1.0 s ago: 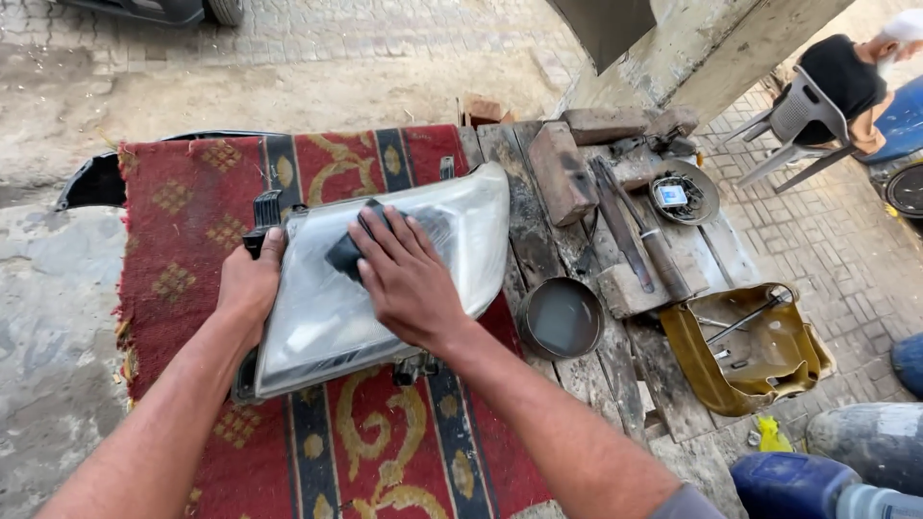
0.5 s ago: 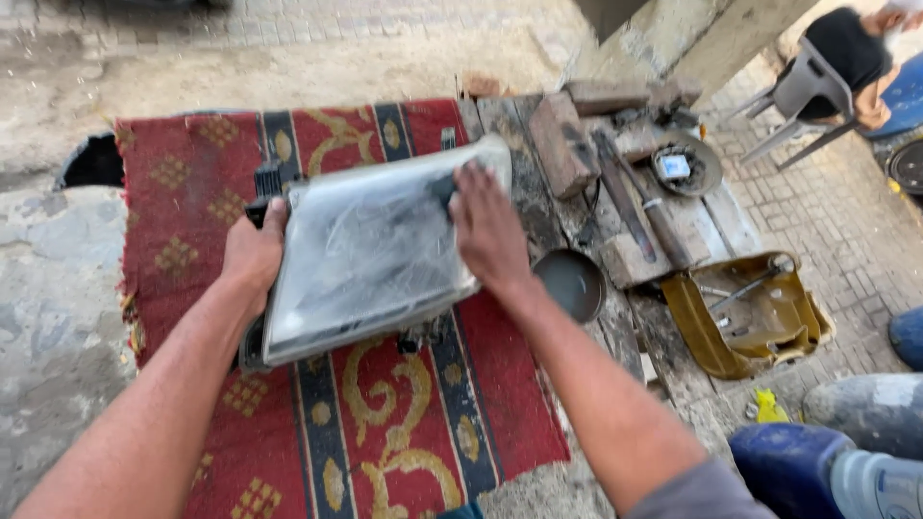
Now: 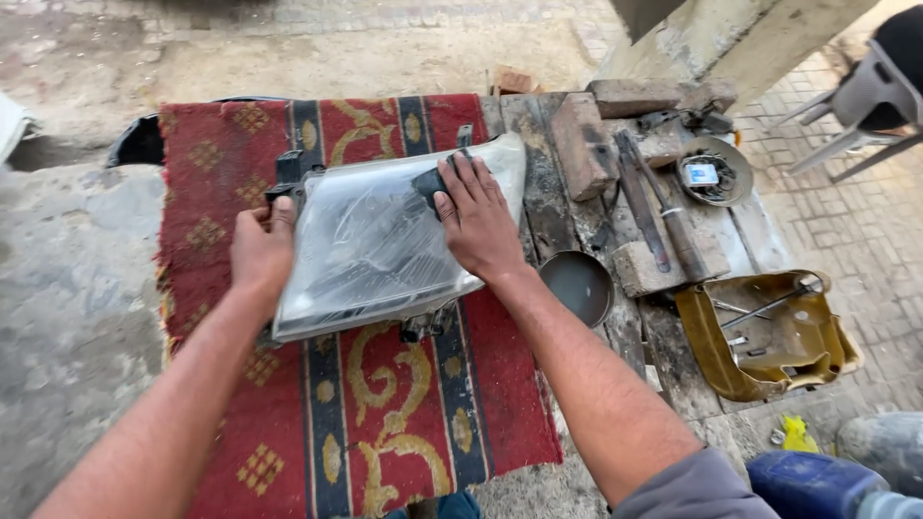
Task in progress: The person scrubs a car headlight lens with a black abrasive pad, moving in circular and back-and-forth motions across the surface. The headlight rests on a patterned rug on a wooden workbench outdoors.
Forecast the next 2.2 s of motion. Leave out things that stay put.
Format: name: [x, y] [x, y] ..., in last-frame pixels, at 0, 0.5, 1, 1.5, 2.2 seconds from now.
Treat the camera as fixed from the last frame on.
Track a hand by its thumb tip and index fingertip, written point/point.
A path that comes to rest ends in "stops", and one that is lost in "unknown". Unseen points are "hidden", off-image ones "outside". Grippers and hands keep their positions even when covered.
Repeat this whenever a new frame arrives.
black abrasive pad: [440, 185] [443, 198] [449, 200] [453, 209] [387, 217]
left hand: [287, 199]/[267, 214] [330, 255]/[297, 227] [330, 246]/[295, 219] [324, 237]/[291, 214] [324, 239]/[292, 216]
right hand: [434, 200]/[438, 164] [436, 221]/[439, 179] [439, 229]/[445, 180] [439, 241]/[450, 190] [357, 249]/[374, 194]

